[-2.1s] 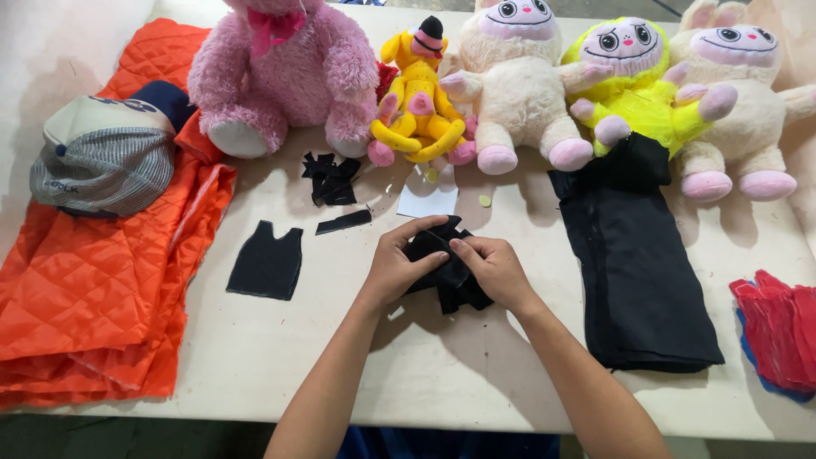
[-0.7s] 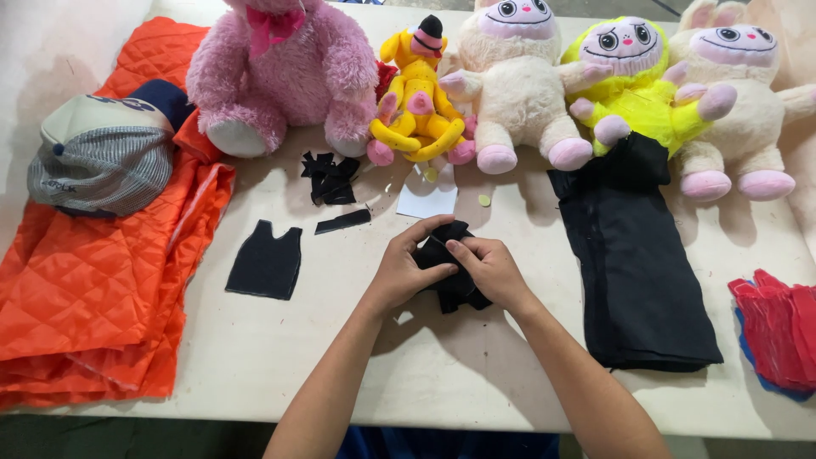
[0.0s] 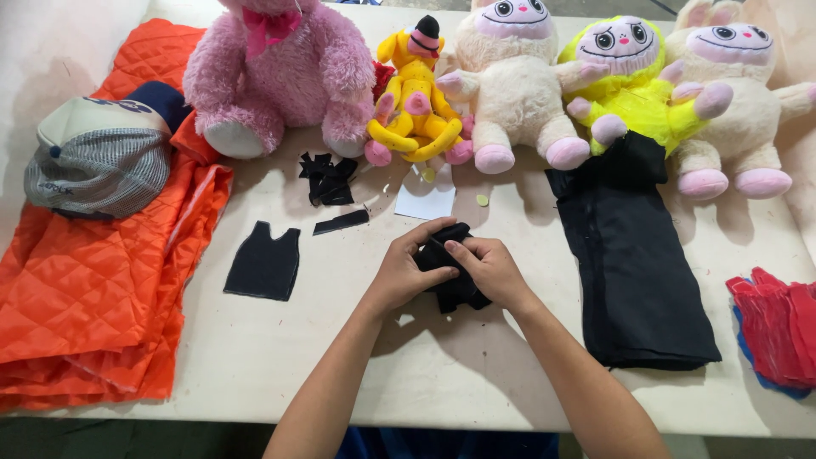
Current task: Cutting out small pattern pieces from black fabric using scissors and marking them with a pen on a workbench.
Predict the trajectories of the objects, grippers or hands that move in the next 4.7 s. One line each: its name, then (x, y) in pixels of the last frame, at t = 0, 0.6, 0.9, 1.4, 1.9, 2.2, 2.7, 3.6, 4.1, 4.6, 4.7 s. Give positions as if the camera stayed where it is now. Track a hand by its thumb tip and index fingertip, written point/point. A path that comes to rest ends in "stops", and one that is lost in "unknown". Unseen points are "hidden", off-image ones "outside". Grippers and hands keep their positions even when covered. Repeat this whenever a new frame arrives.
black fabric with chalk outline: (449, 264) (449, 264) (441, 261) (455, 268) (434, 259) (429, 248) (424, 254) (407, 242) stops
thread snips scissors: (441, 244) (446, 243) (463, 246) (481, 237) (459, 216) (452, 214) (449, 231) (429, 231) stops
left hand: (458, 271)/(454, 214) (460, 272)/(456, 216) (445, 250)/(433, 200) (407, 214)/(424, 212) (415, 225)/(414, 226) (407, 219)/(418, 217) (428, 228)/(420, 224) (417, 223)/(390, 209) stops
right hand: (453, 241)/(464, 272) (458, 237)/(467, 269) (446, 251)/(446, 251) (462, 244)/(472, 253) (456, 216)/(441, 221) (452, 214)/(441, 230) (427, 246)/(437, 240) (438, 224)/(424, 233) (435, 227)/(424, 231) (441, 223)/(430, 232) (441, 222)/(428, 231)

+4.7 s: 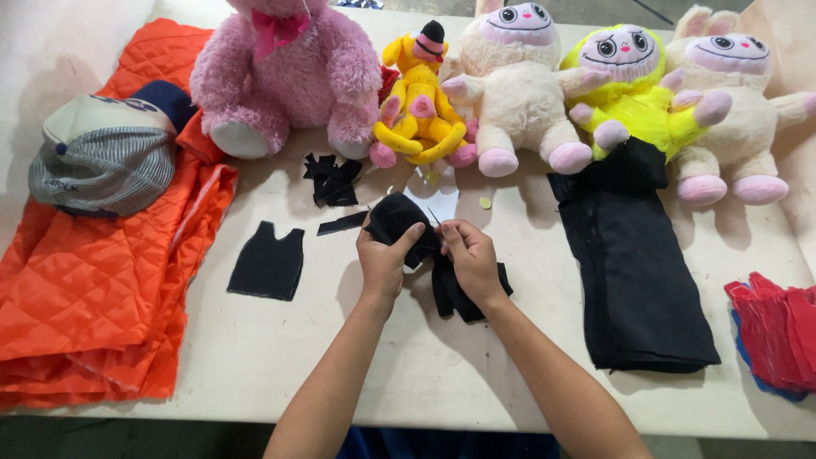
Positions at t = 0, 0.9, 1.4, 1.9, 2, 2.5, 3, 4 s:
black fabric with chalk outline: (418, 246) (420, 247) (421, 245) (430, 259) (432, 259) (425, 247) (425, 244) (420, 239)
thread snips scissors: (439, 228) (438, 230) (449, 239) (452, 234) (453, 233) (458, 229) (465, 226) (464, 221)
left hand: (426, 224)/(401, 212) (427, 225)/(402, 207) (415, 219)/(412, 220) (438, 230)/(433, 231) (447, 236)/(437, 231) (411, 207)/(420, 206) (357, 200)/(426, 196) (368, 202)/(403, 187)
right hand: (447, 224)/(434, 232) (445, 224)/(433, 236) (427, 236)/(435, 234) (436, 234)/(436, 236) (439, 235)/(436, 237) (440, 236)/(436, 232) (447, 233)/(445, 231) (458, 226)/(445, 225)

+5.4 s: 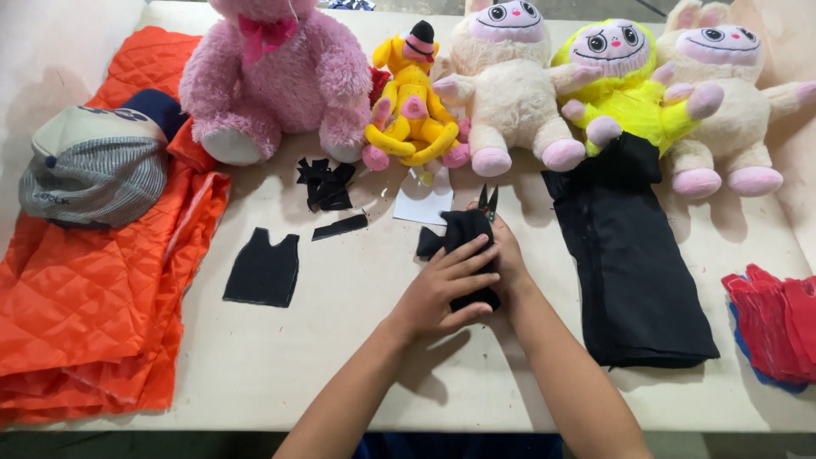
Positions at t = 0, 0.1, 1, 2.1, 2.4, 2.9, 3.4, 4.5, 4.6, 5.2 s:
black fabric with chalk outline: (467, 249) (472, 249) (444, 267) (441, 265) (440, 266) (426, 253) (431, 260) (429, 267) stops
thread snips scissors: (488, 205) (490, 202) (457, 221) (468, 215) (465, 220) (440, 222) stops
left hand: (492, 312)/(503, 279) (483, 280)/(487, 251) (434, 235)/(419, 197) (447, 231)/(441, 230) (441, 230)/(428, 236) (422, 218)/(413, 221) (426, 229)/(415, 231) (424, 222)/(417, 235) stops
right hand: (479, 211)/(468, 207) (479, 212)/(468, 208) (444, 228)/(436, 204) (460, 217)/(449, 214) (470, 209)/(448, 218) (452, 216)/(439, 236) (449, 220)/(439, 242) (444, 227)/(431, 250) stops

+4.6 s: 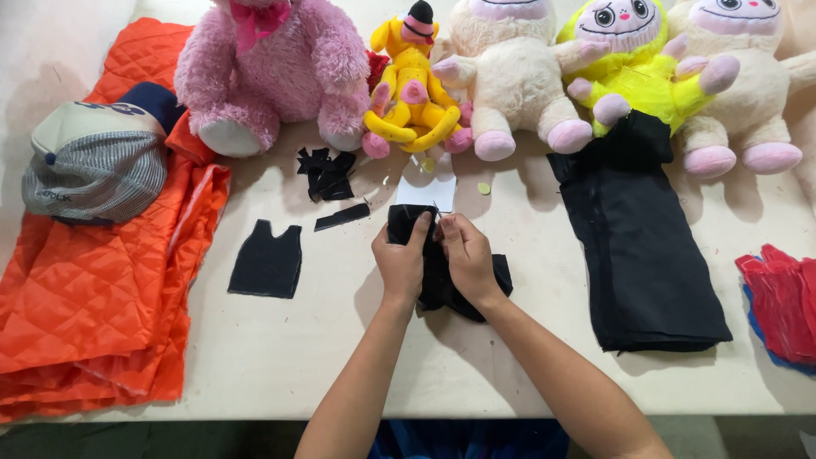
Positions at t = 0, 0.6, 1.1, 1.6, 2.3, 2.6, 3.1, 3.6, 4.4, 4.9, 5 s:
black fabric with chalk outline: (433, 258) (433, 259) (435, 259) (435, 259) (444, 265) (451, 249) (445, 259) (437, 260) (426, 248) stops
thread snips scissors: (439, 217) (438, 215) (442, 214) (443, 214) (458, 217) (499, 206) (472, 219) (462, 220) (432, 224) (434, 220) (436, 219)
left hand: (430, 214)/(423, 227) (426, 212)/(422, 225) (430, 212)/(427, 226) (431, 212)/(426, 226) (458, 244)/(445, 206) (393, 208)/(418, 188) (430, 217)/(441, 183) (429, 219)/(415, 201) (419, 217)/(388, 184) stops
right hand: (448, 215)/(434, 238) (449, 215)/(435, 238) (453, 212)/(440, 240) (453, 212)/(440, 240) (442, 226)/(448, 221) (476, 204)/(482, 202) (450, 219)/(458, 190) (446, 224)/(443, 222) (439, 219)/(428, 241) stops

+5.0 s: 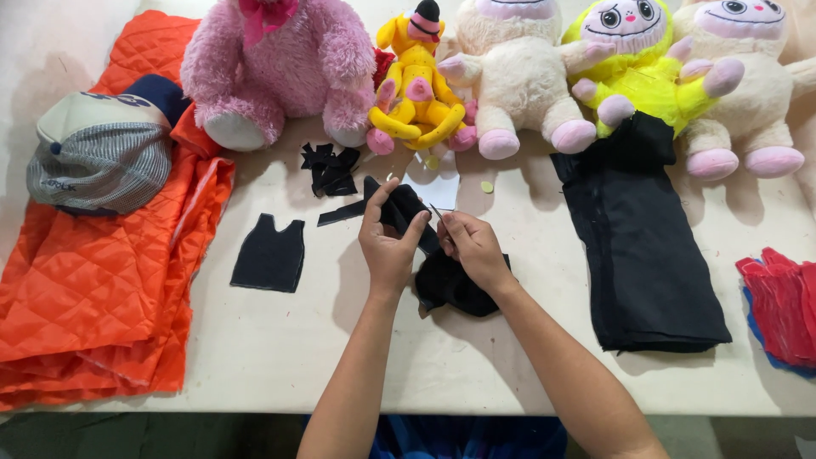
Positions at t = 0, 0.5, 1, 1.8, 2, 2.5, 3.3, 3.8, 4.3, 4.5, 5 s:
black fabric with chalk outline: (430, 244) (428, 244) (430, 244) (431, 243) (430, 245) (430, 245) (438, 250) (445, 255) (425, 246) stops
thread snips scissors: (439, 215) (436, 219) (439, 217) (442, 218) (439, 220) (440, 217) (470, 215) (484, 206) (432, 219) (428, 226) (427, 230)
left hand: (423, 214)/(389, 177) (424, 216)/(391, 180) (427, 215)/(390, 181) (429, 216)/(394, 182) (431, 218)/(399, 182) (430, 219)/(401, 181) (429, 221)/(417, 179) (435, 217)/(438, 200) (412, 208)/(403, 188) (412, 208)/(396, 185) (413, 210)/(393, 184)
right hand: (446, 211)/(435, 237) (444, 214)/(433, 240) (446, 213)/(439, 244) (451, 211)/(438, 236) (445, 214)/(435, 240) (449, 211)/(440, 240) (445, 213)/(448, 206) (470, 203)/(466, 212) (449, 217)/(427, 223) (439, 224)/(421, 227) (433, 236)/(424, 225)

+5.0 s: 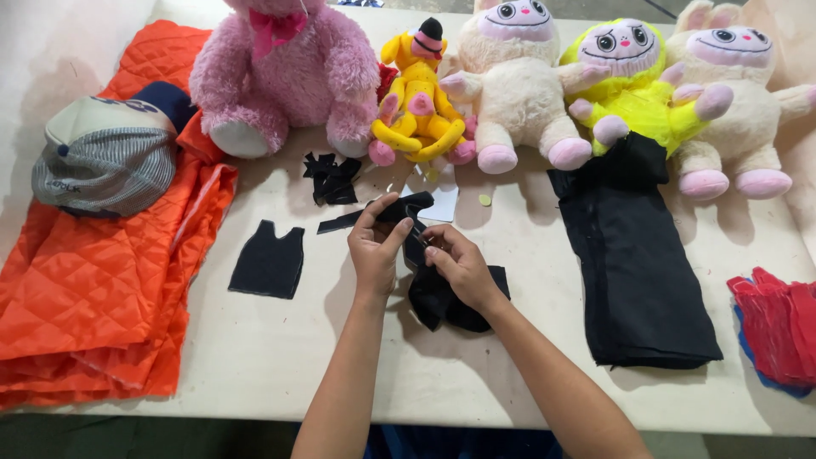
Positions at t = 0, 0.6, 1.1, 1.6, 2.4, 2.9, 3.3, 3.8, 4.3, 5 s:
thread snips scissors: (425, 241) (440, 239) (448, 249) stops
left hand: (412, 220)/(393, 195) (413, 222)/(394, 190) (428, 227)/(415, 197) (421, 224)/(402, 197) (425, 227)/(423, 209) (430, 229)/(418, 203) (433, 232)/(422, 203) stops
right hand: (430, 247)/(422, 236) (438, 239)/(432, 231) stops

